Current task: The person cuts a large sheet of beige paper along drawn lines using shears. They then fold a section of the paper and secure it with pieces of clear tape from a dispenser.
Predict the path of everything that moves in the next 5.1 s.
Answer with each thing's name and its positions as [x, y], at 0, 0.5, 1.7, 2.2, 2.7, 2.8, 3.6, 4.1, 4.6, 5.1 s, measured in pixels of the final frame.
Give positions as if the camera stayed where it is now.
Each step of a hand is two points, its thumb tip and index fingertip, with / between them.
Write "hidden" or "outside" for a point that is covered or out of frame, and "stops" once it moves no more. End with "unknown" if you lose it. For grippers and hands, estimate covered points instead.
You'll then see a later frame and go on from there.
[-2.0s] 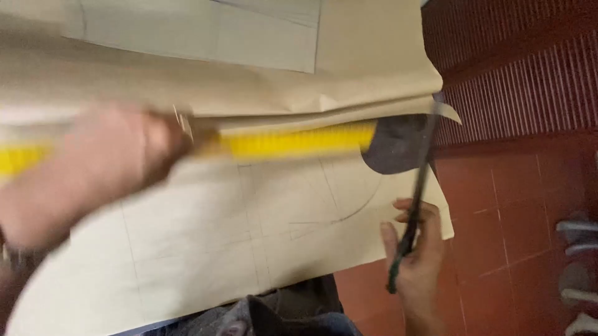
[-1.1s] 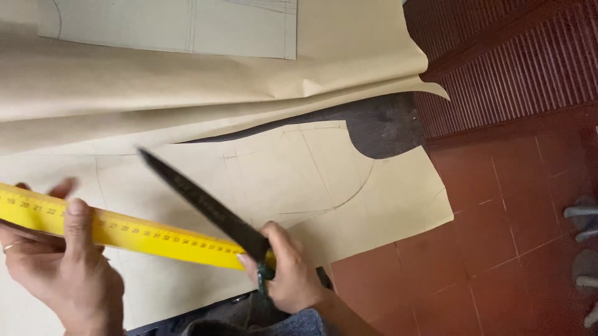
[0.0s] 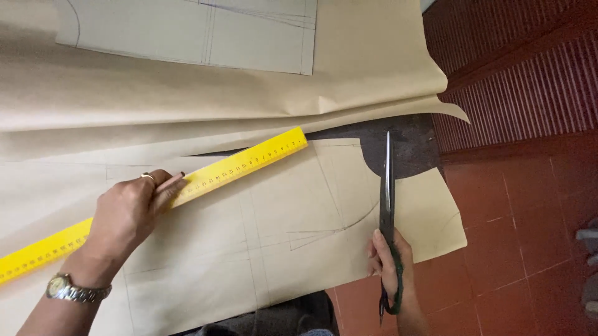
yellow ruler: [131, 207] [151, 222] [157, 220] [92, 52] [183, 99] [203, 110] stops
black shears with green handles: [387, 224] [386, 222] [387, 220] [387, 220] [383, 221] [390, 212] [479, 135] [405, 104] [310, 64] [301, 37]
wooden pencil: [166, 185] [194, 188] [199, 192] [135, 19] [232, 103] [250, 118] [379, 230] [380, 222] [393, 189] [383, 176]
large beige pattern paper: [248, 224] [248, 224] [248, 224] [248, 224] [248, 224] [248, 224] [277, 236] [284, 222] [250, 244] [273, 254]
left hand: [180, 187]/[170, 193] [210, 193]/[192, 192] [212, 193]/[187, 201] [148, 27]/[120, 31] unknown
right hand: [376, 230]/[374, 248] [376, 230]/[372, 248] [377, 232]/[373, 245] [377, 234]/[374, 249] [376, 234]/[376, 244] [385, 227]/[383, 234] [486, 156]/[490, 153] [424, 118]/[424, 100] [333, 66]/[326, 46] [307, 29]/[320, 31]

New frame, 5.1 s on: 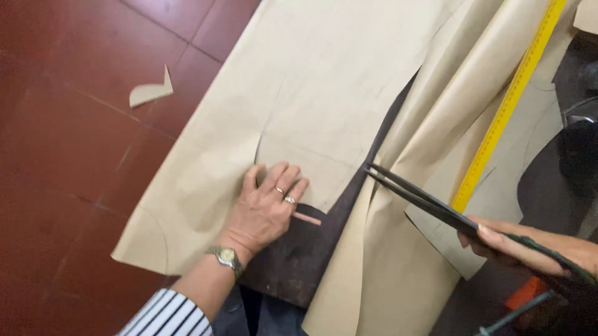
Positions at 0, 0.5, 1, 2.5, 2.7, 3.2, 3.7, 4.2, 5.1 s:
black shears with green handles: [467, 227] [484, 220] [456, 205] [433, 205] [433, 204] stops
wooden pencil: [299, 216] [307, 229] [304, 226] stops
large beige pattern paper: [313, 70] [329, 70] [336, 69] [340, 77] stops
left hand: [292, 196]/[307, 182] [297, 209]/[308, 189] [300, 202]/[307, 179] stops
right hand: [477, 233]/[455, 249] [494, 208]/[478, 248] [471, 215]/[470, 227] [446, 220]/[427, 211] [449, 219]/[424, 202] [447, 216]/[419, 205] [447, 217]/[420, 206] [448, 219]/[429, 198] [452, 219]/[424, 198]

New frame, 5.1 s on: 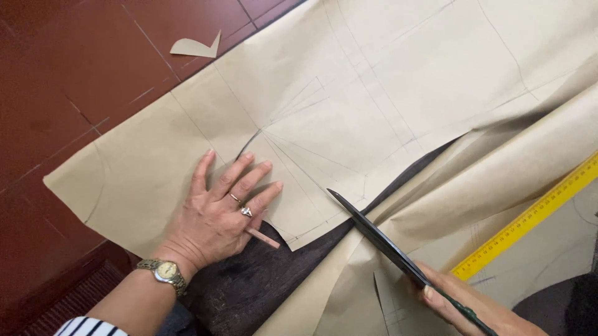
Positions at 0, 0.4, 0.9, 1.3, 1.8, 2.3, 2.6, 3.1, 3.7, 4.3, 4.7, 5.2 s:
black shears with green handles: [409, 269] [413, 272] [412, 270] [409, 268] [409, 266] [409, 264] [399, 257] [398, 254] [390, 247] [383, 241] [381, 236] [373, 232]
left hand: [265, 212]/[279, 185] [262, 210]/[280, 186] [262, 210]/[280, 185] [263, 210]/[280, 185] [261, 212]/[279, 186] [261, 209]/[277, 182] [263, 208]/[274, 177] [264, 208]/[274, 178] [263, 211]/[268, 174] stops
right hand: [428, 298]/[408, 259] [424, 293]/[398, 264] [424, 297]/[402, 259] [420, 294]/[398, 257] [410, 290]/[411, 295] [424, 293]/[401, 256] [411, 285]/[392, 246] [408, 282]/[394, 248] [401, 273]/[389, 243] [384, 263]/[383, 268] [393, 260]/[382, 233] [385, 254]/[374, 230]

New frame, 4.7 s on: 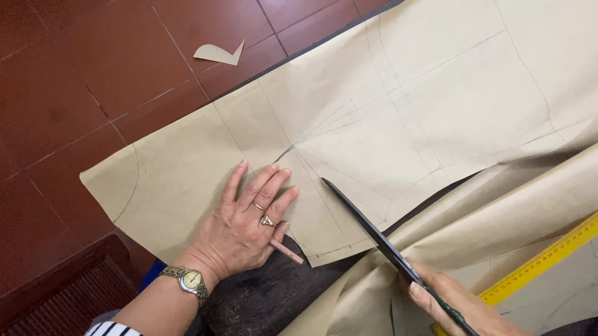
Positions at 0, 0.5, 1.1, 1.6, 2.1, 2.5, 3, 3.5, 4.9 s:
black shears with green handles: [400, 261] [395, 257] [396, 253] [396, 255] [394, 251] [392, 248] [390, 245] [385, 240] [383, 238]
wooden pencil: [278, 246] [279, 247] [272, 204] [272, 204] stops
left hand: [287, 222]/[295, 189] [287, 223]/[295, 191] [278, 190]/[296, 162] [284, 191]/[293, 161] [274, 184]/[292, 162] [268, 181]/[290, 162] [267, 180]/[287, 166] [266, 179]/[285, 165] [261, 175]/[283, 165]
right hand: [412, 288]/[400, 258] [408, 282]/[394, 254] [413, 283]/[395, 256] [407, 279]/[395, 257] [404, 275]/[395, 249] [399, 270]/[390, 246] [400, 271]/[391, 246] [388, 259]/[381, 238] [385, 257]/[380, 234]

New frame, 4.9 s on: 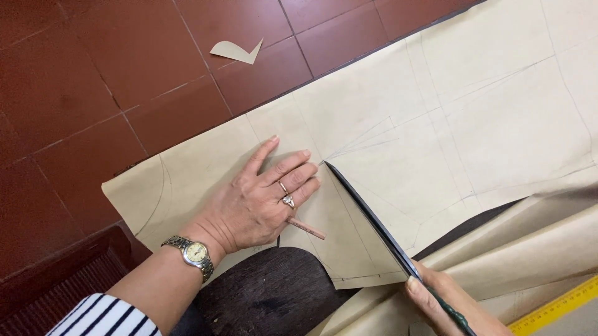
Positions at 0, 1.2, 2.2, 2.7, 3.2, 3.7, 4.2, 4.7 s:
black shears with green handles: [404, 260] outside outside outside stops
wooden pencil: [298, 224] [275, 189] outside outside outside outside outside outside
large beige pattern paper: [441, 136] [446, 128] [494, 91] [526, 61] [487, 113] [494, 125] [509, 126] [500, 124]
left hand: [294, 194]/[316, 184] [278, 187]/[311, 177] outside outside/[473, 9] [574, 85]/[570, 109] [564, 112]/[581, 135] [372, 147]/[392, 167] [370, 146]/[386, 163]
right hand: [413, 286]/[404, 259] outside outside [337, 248]/[346, 284] [340, 249]/[347, 283] [350, 252]/[347, 277] [340, 262]/[354, 285] [343, 268]/[349, 274]

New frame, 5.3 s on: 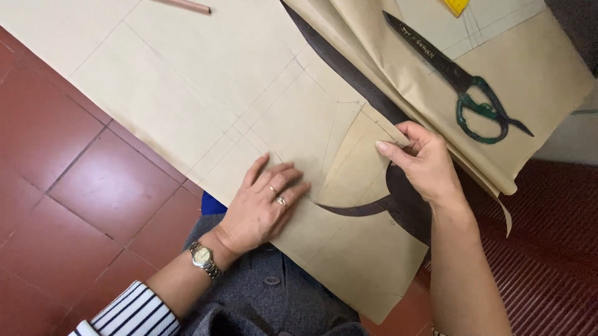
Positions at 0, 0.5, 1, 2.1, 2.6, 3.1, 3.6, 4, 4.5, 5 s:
large beige pattern paper: [250, 114] [252, 116] [250, 116] [249, 116] [251, 108] [253, 110] [254, 108] [254, 107] [254, 101] [258, 96]
left hand: [297, 200]/[307, 185] [304, 226]/[315, 213] [304, 225]/[321, 205] [304, 222]/[318, 204] [305, 221]/[319, 201] [306, 220]/[320, 199] [305, 220]/[321, 199] [304, 219]/[321, 199] [306, 214]/[321, 198] [311, 206]/[323, 197]
right hand: [381, 147]/[385, 139] [377, 142]/[383, 136] [373, 140]/[379, 133] [368, 136]/[375, 131] [374, 128]/[381, 131] [372, 126]/[384, 133] [371, 126]/[385, 128] [352, 133]/[364, 118] [336, 141]/[342, 120] [339, 130]/[346, 113]

